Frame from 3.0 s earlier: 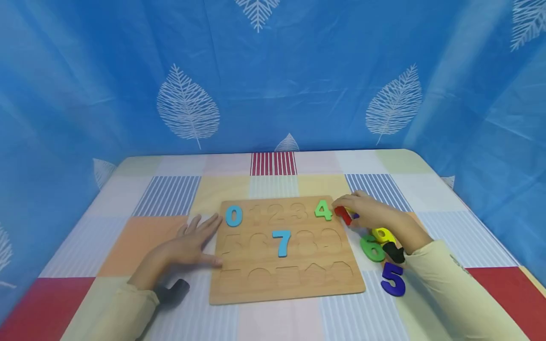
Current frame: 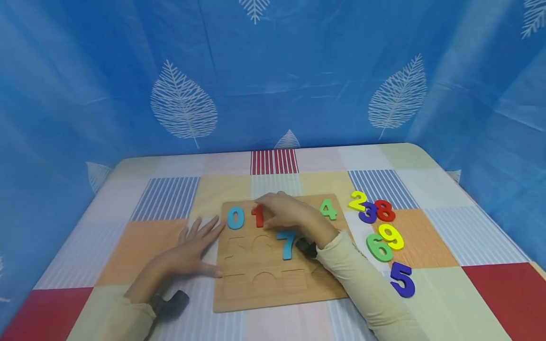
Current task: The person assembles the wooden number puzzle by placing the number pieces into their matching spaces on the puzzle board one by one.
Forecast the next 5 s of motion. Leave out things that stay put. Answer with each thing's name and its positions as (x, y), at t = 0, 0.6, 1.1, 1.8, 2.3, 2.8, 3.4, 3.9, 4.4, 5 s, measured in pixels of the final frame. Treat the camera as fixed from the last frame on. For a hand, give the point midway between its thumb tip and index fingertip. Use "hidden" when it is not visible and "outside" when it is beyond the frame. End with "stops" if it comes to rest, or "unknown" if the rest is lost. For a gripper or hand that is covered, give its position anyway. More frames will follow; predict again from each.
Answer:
yellow number 2 piece: (358, 201) (358, 201) (358, 201) (357, 200) (346, 198) (322, 200) (288, 207) (276, 211) stops
right hand: (261, 216) (299, 204) (340, 191) (355, 198) (345, 196) (320, 201) (286, 208) (274, 213) (274, 217) (276, 218)

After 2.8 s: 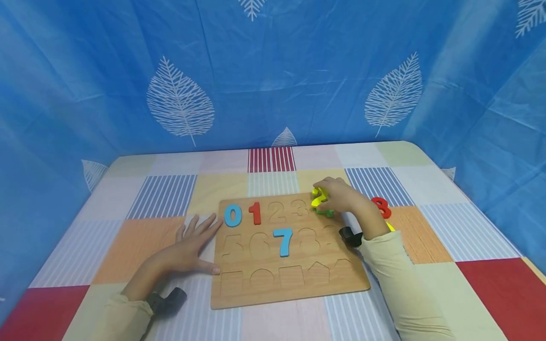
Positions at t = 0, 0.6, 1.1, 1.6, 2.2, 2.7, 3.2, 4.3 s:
yellow number 2 piece: (319, 197) (285, 204) (273, 208) (273, 211) stops
right hand: (318, 198) (284, 205) (271, 210) (272, 214) (274, 215) (274, 215) (278, 213) (360, 204)

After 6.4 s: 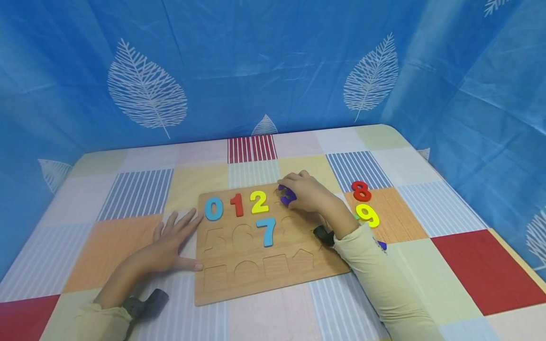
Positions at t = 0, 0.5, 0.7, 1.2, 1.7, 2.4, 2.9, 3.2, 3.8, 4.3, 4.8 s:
red number 8 piece: (361, 191) (361, 191) (361, 191) (361, 191) (361, 191) (361, 191) (362, 191) (362, 191) (350, 192) (335, 196) (328, 198)
right hand: (284, 194) (281, 196) (282, 196) (280, 198) (288, 196) (349, 187) (363, 191) (362, 193) (348, 191) (336, 196) (329, 198)

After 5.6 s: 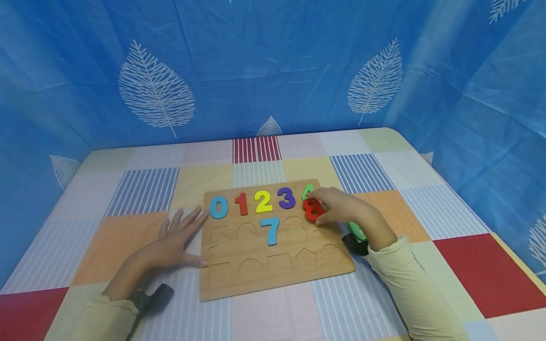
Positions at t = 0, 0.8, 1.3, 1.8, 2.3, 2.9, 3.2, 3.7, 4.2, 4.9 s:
red number 8 piece: (313, 209) (299, 223) (296, 228) stops
yellow number 9 piece: (370, 218) (370, 218) (370, 218) (370, 218) (370, 218) (371, 219) (370, 217) (365, 209) (338, 220) (320, 225)
right hand: (312, 210) (297, 225) (293, 229) (317, 217) (362, 214) (367, 223) (366, 221) (362, 211) (336, 220) (317, 226)

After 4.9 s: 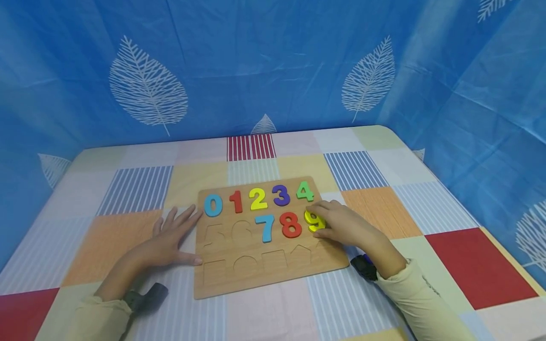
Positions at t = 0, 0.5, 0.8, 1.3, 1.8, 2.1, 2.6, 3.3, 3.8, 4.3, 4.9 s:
purple number 5 piece: (365, 258) (365, 258) (365, 258) (365, 258) (372, 254) (367, 249) (314, 222) (216, 222) (213, 237) stops
right hand: (311, 223) (319, 219) (332, 219) (362, 243) (369, 252) (365, 247) (311, 221) (212, 222) (207, 240) (216, 236) (275, 224)

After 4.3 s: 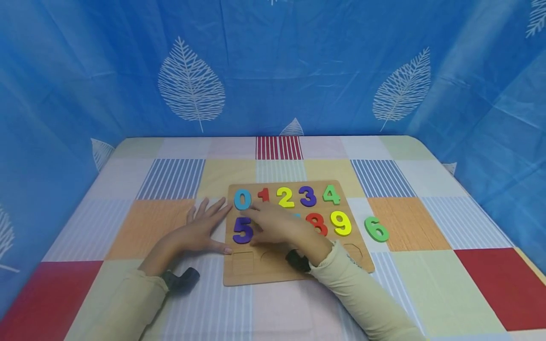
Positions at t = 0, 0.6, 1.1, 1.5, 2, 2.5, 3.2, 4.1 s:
green number 6 piece: (376, 229) (376, 229) (375, 227) (377, 230) (369, 228) (369, 229) (316, 217) (263, 229)
right hand: (245, 229) (302, 223) (370, 224) (374, 231) (368, 228) (365, 231) (313, 219) (261, 234)

